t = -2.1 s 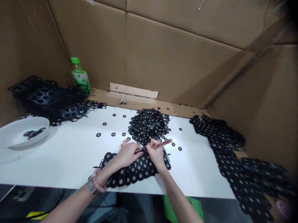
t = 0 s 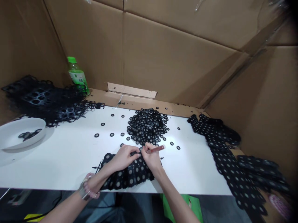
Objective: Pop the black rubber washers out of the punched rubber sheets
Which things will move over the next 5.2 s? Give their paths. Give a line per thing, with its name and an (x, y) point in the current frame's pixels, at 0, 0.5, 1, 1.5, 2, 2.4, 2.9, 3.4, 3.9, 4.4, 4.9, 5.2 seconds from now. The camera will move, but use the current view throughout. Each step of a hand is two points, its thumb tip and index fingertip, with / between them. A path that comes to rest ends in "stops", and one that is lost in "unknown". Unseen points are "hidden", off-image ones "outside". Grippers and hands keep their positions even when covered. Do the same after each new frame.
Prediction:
pink patterned slim blade tool: (157, 149) (169, 157) (168, 151) (168, 152) (165, 152) (163, 153) (171, 153) (171, 153) (170, 151) (167, 152) (170, 152) (166, 152)
left hand: (139, 154)/(139, 158) (137, 155)/(136, 160) (137, 156)/(139, 158) (143, 157)/(142, 155) (143, 157)/(141, 159) (142, 158)/(141, 159) (140, 158)/(140, 160) (147, 158)/(144, 160) (146, 158)/(146, 160) (146, 158)/(146, 159) (145, 156)/(142, 160) (145, 157)/(143, 159)
right hand: (144, 148)/(148, 154) (153, 148)/(157, 156) (150, 150)/(155, 155) (151, 149)/(156, 154) (150, 151)/(154, 155) (149, 151)/(153, 156) (154, 147)/(158, 154) (155, 150)/(158, 156) (153, 150)/(157, 156) (152, 150)/(157, 157) (153, 149)/(158, 156) (151, 151)/(156, 157)

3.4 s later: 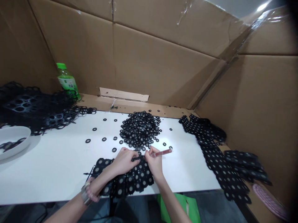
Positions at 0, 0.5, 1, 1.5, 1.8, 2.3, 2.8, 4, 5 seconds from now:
black punched rubber sheet: (124, 180) (123, 180) (123, 180) (123, 181) (122, 181) (122, 180) (121, 181) (119, 176) (117, 178)
pink patterned slim blade tool: (162, 153) (161, 151) (158, 153) (162, 152) (158, 152) (156, 154) (162, 153) (164, 167) (155, 163)
left hand: (139, 160)/(137, 162) (139, 160)/(139, 162) (139, 160)/(139, 161) (138, 159)/(135, 163) (138, 159)/(136, 162) (138, 159)/(136, 162) (136, 158)/(134, 161) (142, 152)/(139, 156) (140, 154)/(137, 159)
right hand: (147, 151)/(151, 157) (146, 151)/(150, 157) (144, 152)/(149, 158) (146, 151)/(150, 157) (144, 153)/(148, 158) (142, 153)/(146, 159) (146, 151)/(150, 157) (150, 152)/(152, 159) (145, 155)/(146, 162)

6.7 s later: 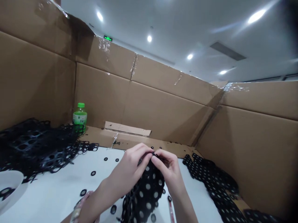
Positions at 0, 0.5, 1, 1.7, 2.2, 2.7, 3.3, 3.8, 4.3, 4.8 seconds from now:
black punched rubber sheet: (143, 192) (154, 190) (154, 181) (152, 190) (152, 199) (157, 191) (145, 179) (147, 178) (153, 182) (157, 190)
left hand: (151, 154)/(156, 156) (136, 135)/(137, 140) unknown
right hand: (152, 157)/(152, 162) (165, 154)/(164, 158) (163, 159)/(162, 147) (162, 163)/(160, 150) (154, 190)/(156, 154) (157, 170)/(161, 142) (152, 160)/(150, 156) (153, 155)/(152, 158) (156, 162)/(155, 164) (158, 167)/(153, 170)

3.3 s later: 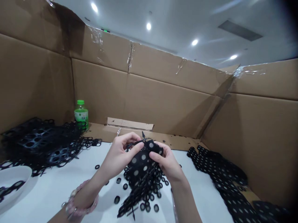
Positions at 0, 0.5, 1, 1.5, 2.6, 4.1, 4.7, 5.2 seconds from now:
black punched rubber sheet: (142, 173) (144, 173) (149, 176) (154, 185) (154, 187) (153, 184) (152, 191) (147, 188)
left hand: (144, 143)/(142, 145) (141, 143)/(143, 138) (132, 129)/(133, 136) (147, 147)/(145, 152) unknown
right hand: (149, 154)/(148, 150) (150, 148)/(150, 152) (153, 156)/(153, 158) (155, 161)/(150, 164) (158, 163)/(158, 155) (161, 152)/(162, 160) (158, 153)/(158, 159) (160, 160)/(157, 165)

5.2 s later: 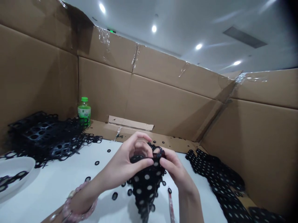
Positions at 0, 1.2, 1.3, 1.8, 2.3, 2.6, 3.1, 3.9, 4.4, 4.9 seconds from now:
black punched rubber sheet: (147, 183) (158, 175) (157, 175) (132, 198) (148, 189) (144, 196) (147, 174) (144, 174) (152, 191) (147, 185)
left hand: (152, 159)/(151, 143) (163, 173)/(159, 144) (160, 171)/(161, 149) (144, 173)/(153, 158) (154, 179)/(141, 177) (154, 175)/(156, 147) (152, 162)/(154, 159) (150, 153)/(149, 149) (154, 163)/(156, 156) (151, 155)/(155, 159)
right hand: (159, 158)/(157, 162) (175, 152)/(168, 153) (175, 156)/(169, 159) (150, 185)/(150, 190) (158, 164)/(158, 158) (162, 170)/(157, 171) (157, 165)/(157, 164) (162, 157)/(162, 157) (159, 164)/(157, 161) (155, 161)/(153, 161)

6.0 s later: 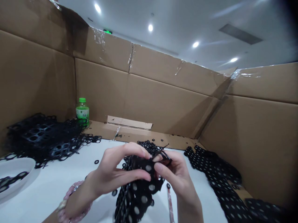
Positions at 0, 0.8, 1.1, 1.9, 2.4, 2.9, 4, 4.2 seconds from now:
black punched rubber sheet: (142, 186) (162, 160) (140, 148) (139, 152) (140, 155) (145, 172) (136, 174) (137, 173)
right hand: (155, 164)/(152, 169) (181, 161)/(183, 154) (162, 175)/(155, 152) (152, 166)/(152, 158) (150, 173)/(151, 153) (152, 188)/(154, 165) (150, 192)/(147, 175) (152, 188)/(149, 176)

